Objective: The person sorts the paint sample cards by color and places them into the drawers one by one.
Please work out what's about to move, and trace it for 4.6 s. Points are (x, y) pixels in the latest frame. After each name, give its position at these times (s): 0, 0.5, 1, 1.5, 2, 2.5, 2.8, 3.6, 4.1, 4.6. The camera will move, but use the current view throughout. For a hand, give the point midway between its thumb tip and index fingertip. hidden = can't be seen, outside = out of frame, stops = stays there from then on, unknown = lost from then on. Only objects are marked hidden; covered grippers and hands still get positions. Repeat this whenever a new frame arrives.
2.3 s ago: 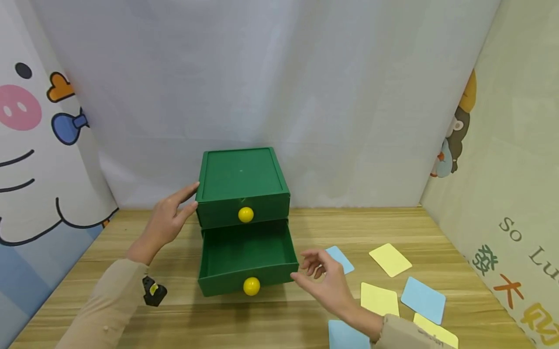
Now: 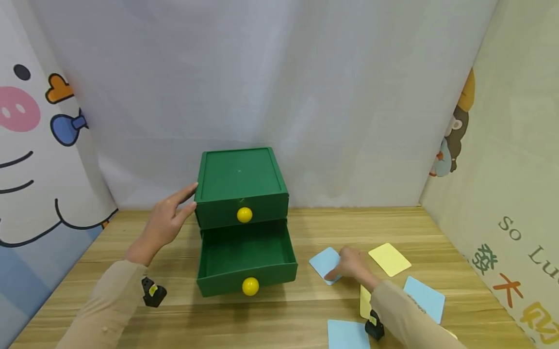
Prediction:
light blue sample card: (328, 264) (327, 264) (327, 264) (330, 266) (337, 267) (336, 239) (325, 225) (275, 235) (269, 250) (269, 257)
right hand: (326, 266) (325, 261) (322, 261) (329, 258) (336, 249) (337, 222) (327, 209) (279, 215) (270, 232) (265, 238)

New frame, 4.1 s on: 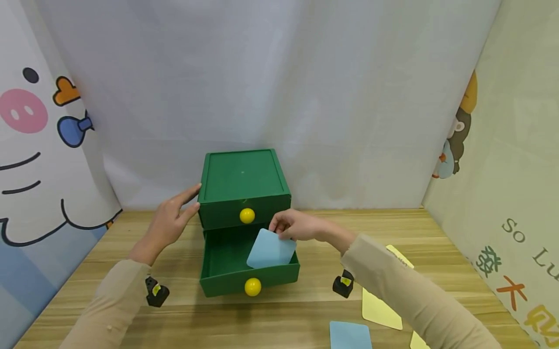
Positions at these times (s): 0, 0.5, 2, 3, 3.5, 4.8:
light blue sample card: (351, 336) (351, 336) (351, 336) (351, 336) (348, 334) (300, 241)
right hand: (273, 233) (268, 239) (326, 247) (341, 331) (348, 320) (307, 221)

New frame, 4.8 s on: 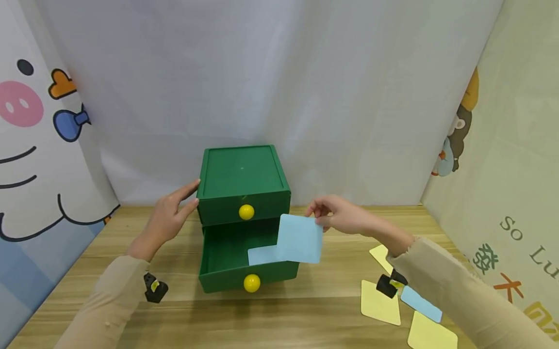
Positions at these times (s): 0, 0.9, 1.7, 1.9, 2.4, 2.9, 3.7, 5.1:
light blue sample card: (300, 238) (249, 238) (242, 257) stops
right hand: (306, 218) (259, 218) (250, 239) (249, 241) (248, 242) (255, 237) (339, 229) (417, 291)

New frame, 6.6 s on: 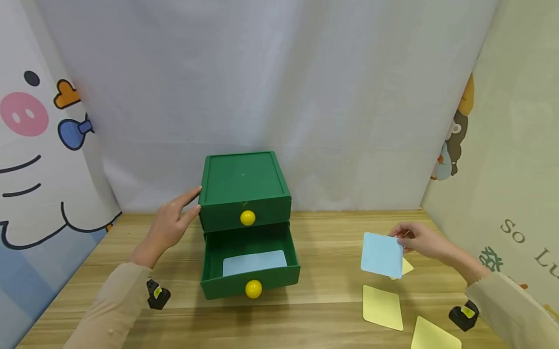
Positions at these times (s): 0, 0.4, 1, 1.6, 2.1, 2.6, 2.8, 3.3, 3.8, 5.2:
green drawer with yellow knob: (251, 280) (251, 280) (251, 280) (251, 280) (251, 280) (251, 280) (251, 280) (251, 280) (251, 280) (250, 268)
light blue sample card: (382, 255) (347, 239) (275, 227) (241, 251) (236, 261) stops
right hand: (383, 236) (348, 219) (282, 206) (250, 227) (245, 241) (242, 246) (242, 248) (245, 243) (260, 259) (251, 270)

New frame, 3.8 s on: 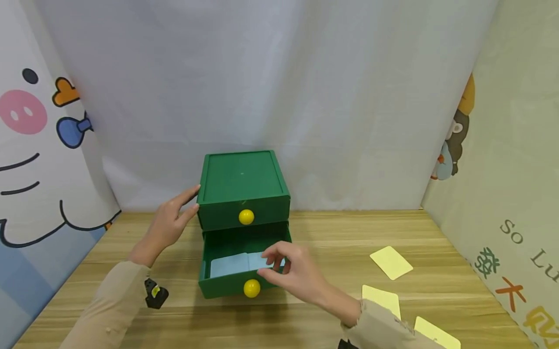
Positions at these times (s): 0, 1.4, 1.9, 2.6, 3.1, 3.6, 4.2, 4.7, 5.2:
green drawer with yellow knob: (249, 279) (248, 268) (247, 249) (246, 238) stops
green drawer with yellow knob: hidden hidden hidden (247, 259) (247, 259) (247, 258) (248, 259) (249, 265) (251, 277)
right hand: (257, 259) (249, 270) (247, 249) (247, 236) (249, 240) (250, 255) (248, 256) (250, 265) (251, 278)

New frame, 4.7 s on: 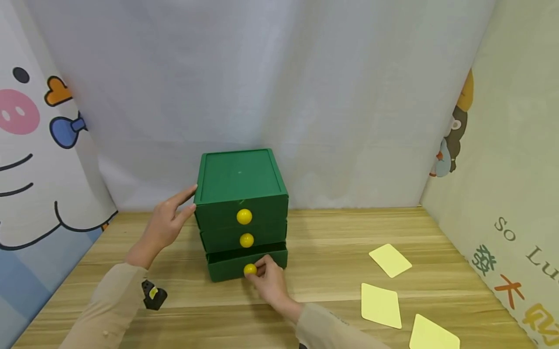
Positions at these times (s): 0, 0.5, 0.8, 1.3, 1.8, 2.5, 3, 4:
green drawer with yellow knob: (248, 266) (249, 278) (250, 286) (251, 293) stops
right hand: (249, 265) (250, 278) (250, 284) (252, 293) (253, 294) (314, 269) (366, 287) (370, 285)

